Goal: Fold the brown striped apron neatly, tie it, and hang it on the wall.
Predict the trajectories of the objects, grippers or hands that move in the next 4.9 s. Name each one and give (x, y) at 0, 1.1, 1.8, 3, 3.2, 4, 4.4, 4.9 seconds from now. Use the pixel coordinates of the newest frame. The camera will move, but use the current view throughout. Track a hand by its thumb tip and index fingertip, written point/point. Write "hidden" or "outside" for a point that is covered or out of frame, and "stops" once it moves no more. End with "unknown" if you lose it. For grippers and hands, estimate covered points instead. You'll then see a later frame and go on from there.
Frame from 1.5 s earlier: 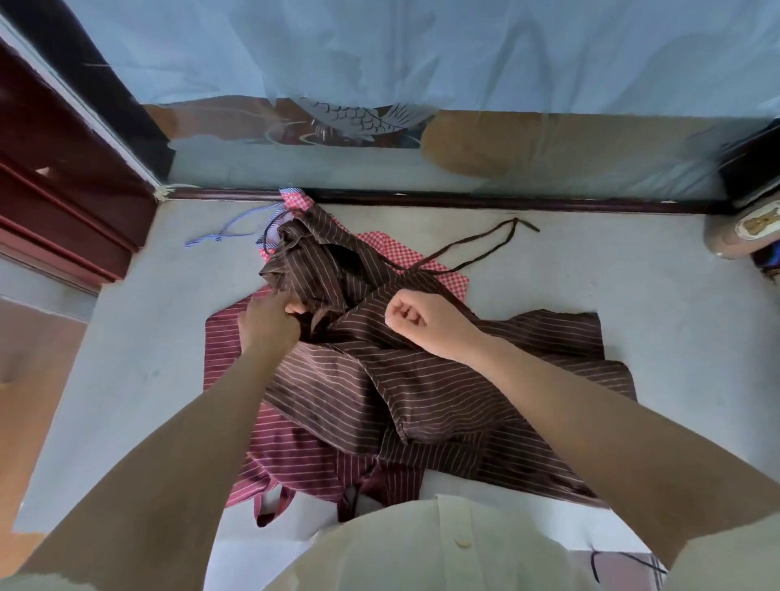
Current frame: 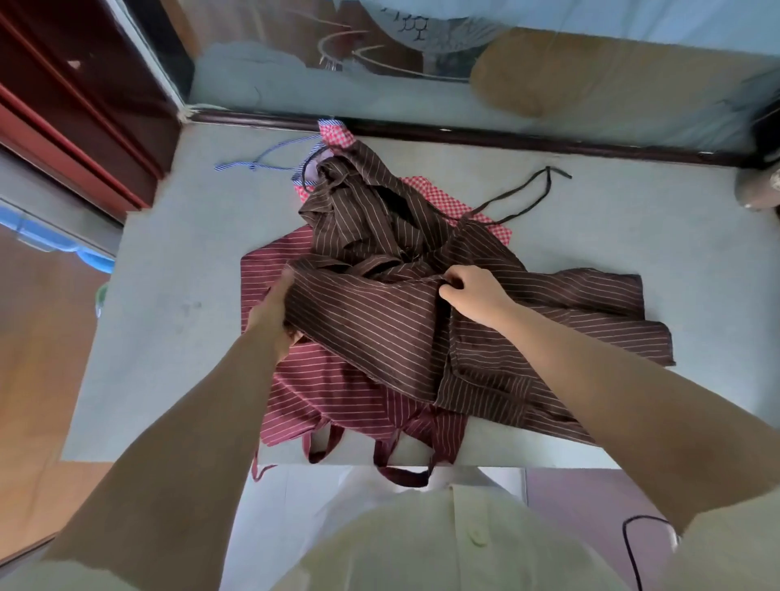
brown striped apron: (457, 341) (461, 341) (477, 341) (468, 316) (468, 315) (464, 315) stops
left hand: (297, 271)/(298, 292) (427, 334)/(465, 333) (455, 259)/(461, 269) (431, 228)/(428, 237) (431, 224)/(433, 235) (432, 225)/(433, 232) (431, 226)/(433, 232) (432, 225)/(437, 226)
right hand: (441, 286)/(440, 290) (509, 369)/(501, 334) (543, 317)/(536, 322) (526, 165)/(532, 145) (462, 219)/(454, 216) (455, 224)/(449, 225) (458, 227)/(459, 219) (443, 231)/(441, 217)

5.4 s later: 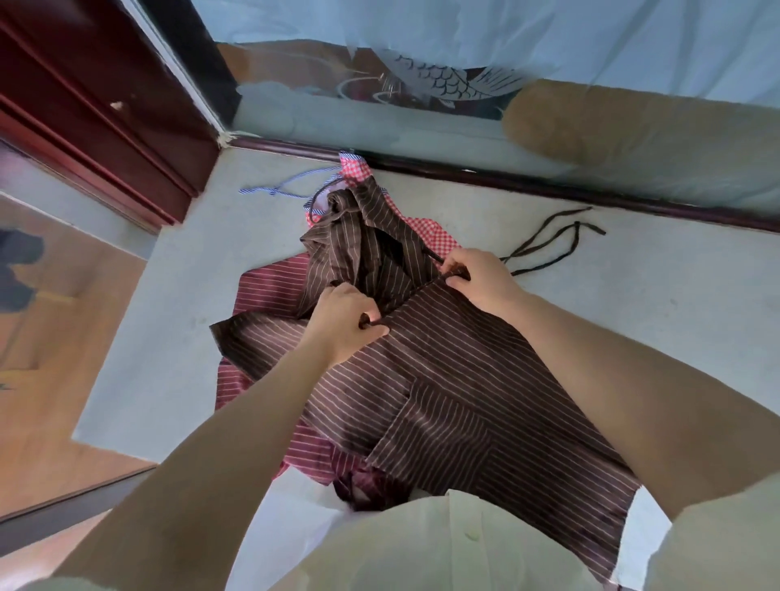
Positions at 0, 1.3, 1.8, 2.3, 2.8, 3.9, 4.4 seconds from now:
brown striped apron: (445, 384) (411, 383) (394, 400) (383, 402) (392, 392) (395, 397) (391, 390)
left hand: (387, 323)/(377, 318) (242, 327)/(214, 336) (219, 333)/(219, 334) (226, 334)/(230, 326) (210, 339)/(218, 320) (200, 359)/(210, 354) (210, 353)/(220, 346)
right hand: (445, 279)/(442, 272) (325, 317)/(331, 316) (295, 317)/(298, 317) (271, 319)/(272, 315) (296, 296)/(299, 291) (324, 310)/(313, 311) (292, 331)/(294, 331)

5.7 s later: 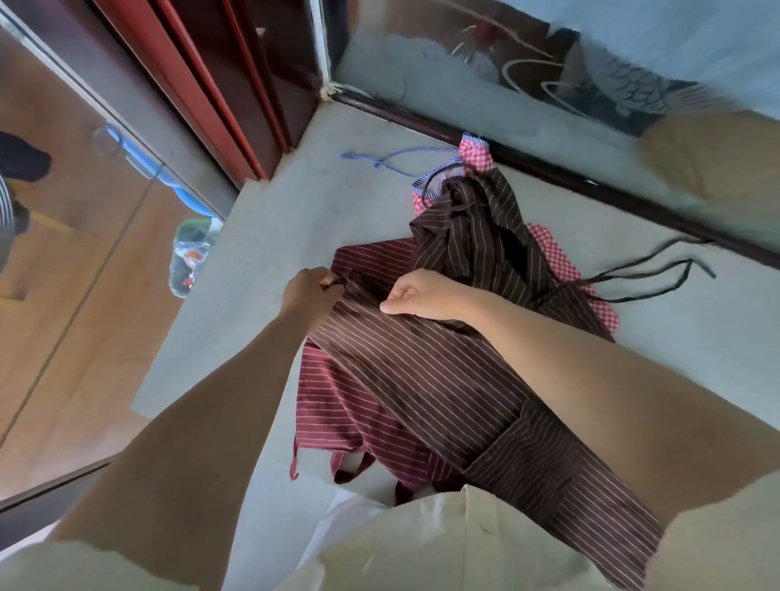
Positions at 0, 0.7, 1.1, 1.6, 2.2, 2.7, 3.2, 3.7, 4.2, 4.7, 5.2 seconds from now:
brown striped apron: (518, 390) (532, 400) (536, 403) (543, 413) (543, 409) (537, 398) (532, 401) (527, 402) (542, 409) (561, 413) (558, 411)
left hand: (337, 281)/(335, 275) (338, 280)/(332, 272) (425, 329)/(430, 314) (450, 351)/(455, 331) (430, 325)/(427, 313) (357, 279)/(350, 282) (355, 274)/(346, 267) (354, 267)/(338, 272) (492, 392)/(500, 360) (572, 399)/(564, 360) (583, 337)/(598, 300)
right hand: (383, 304)/(387, 307) (435, 304)/(429, 313) (487, 322)/(469, 318) (483, 340)/(480, 339) (468, 347)/(498, 358) (468, 333)/(502, 341) (457, 344)/(484, 335) (458, 314)/(465, 309) (576, 386)/(576, 363) (668, 457)/(674, 429) (701, 420)/(715, 410)

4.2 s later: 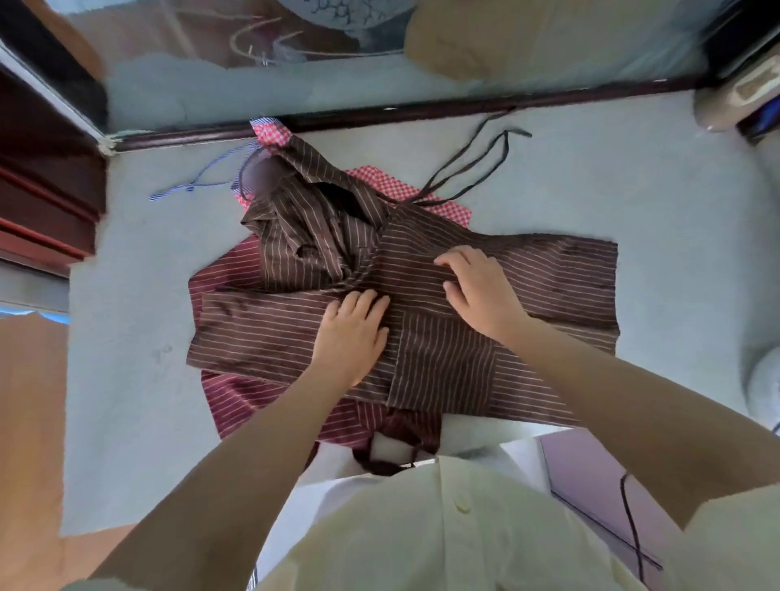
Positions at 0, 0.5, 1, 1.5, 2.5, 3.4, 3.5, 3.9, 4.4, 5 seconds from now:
brown striped apron: (433, 317) (458, 311) (458, 311) (470, 285) (470, 256) (473, 268) (471, 279) (455, 275) (440, 280) (518, 279)
left hand: (385, 326)/(382, 297) (454, 294)/(434, 267) (447, 240)/(444, 203) (460, 209)/(458, 199) (531, 297)/(512, 261) (510, 311)/(493, 277) (477, 316)/(456, 282) (319, 353)/(292, 339) (266, 340)/(262, 344) (528, 321)/(524, 300)
right hand: (447, 282)/(439, 263) (558, 297)/(555, 273) (575, 254)/(582, 240) (588, 210)/(584, 206) (539, 299)/(532, 270) (577, 285)/(589, 260) (542, 281)/(551, 251) (383, 323)/(381, 286) (375, 323)/(370, 281) (593, 227)/(522, 255)

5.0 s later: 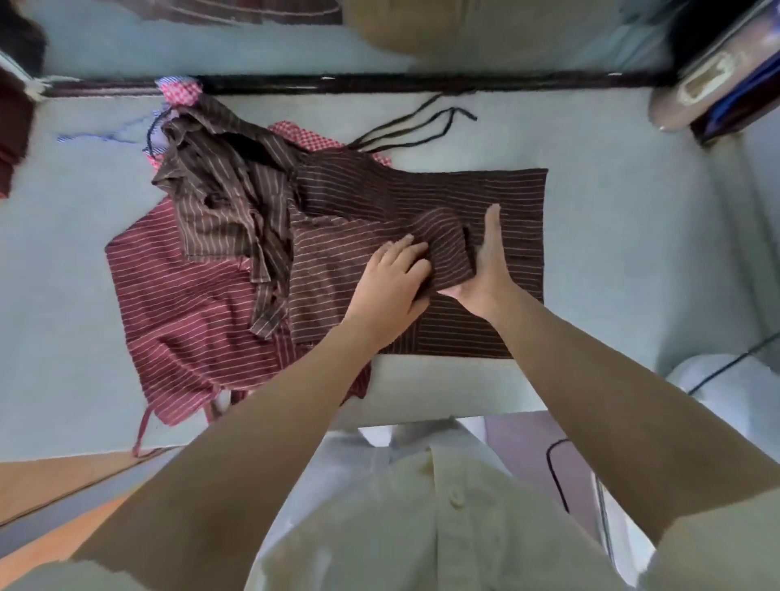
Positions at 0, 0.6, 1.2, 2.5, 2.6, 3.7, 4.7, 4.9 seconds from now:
brown striped apron: (414, 256) (448, 261) (449, 259) (452, 253) (453, 252) (459, 256) (456, 206) (453, 208)
left hand: (420, 300)/(420, 278) (418, 303)/(410, 262) (422, 311)/(411, 267) (399, 219)/(369, 187) (400, 217)/(371, 185) (362, 329)/(394, 273) (359, 212)/(358, 234) (360, 209)/(360, 236)
right hand: (488, 206)/(424, 232) (540, 296)/(532, 308) (541, 293)/(544, 297) (484, 244)/(488, 218) (485, 243)/(488, 217) (436, 360)/(426, 288) (570, 190)/(530, 209) (526, 230)/(522, 229)

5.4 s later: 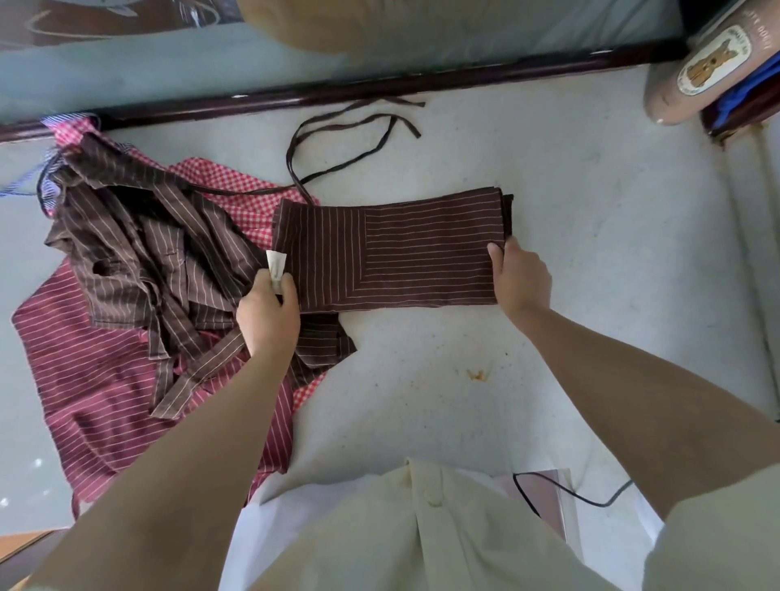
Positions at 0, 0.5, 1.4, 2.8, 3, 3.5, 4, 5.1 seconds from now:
brown striped apron: (390, 252) (393, 254) (385, 258) (401, 294) (416, 321) (417, 301) (387, 121) (406, 275)
left hand: (282, 276)/(280, 297) (296, 277)/(272, 243) (261, 259)/(245, 245) (340, 332)/(342, 299) (344, 325)/(343, 318) (368, 265)/(371, 264) (351, 191)/(351, 183) (363, 304)/(353, 299)
right hand: (493, 243)/(500, 257) (482, 242)/(504, 211) (390, 267)/(392, 228) (404, 271)/(414, 259) (425, 298)/(426, 299) (437, 252)/(430, 252) (439, 188)/(438, 182) (448, 289)/(451, 299)

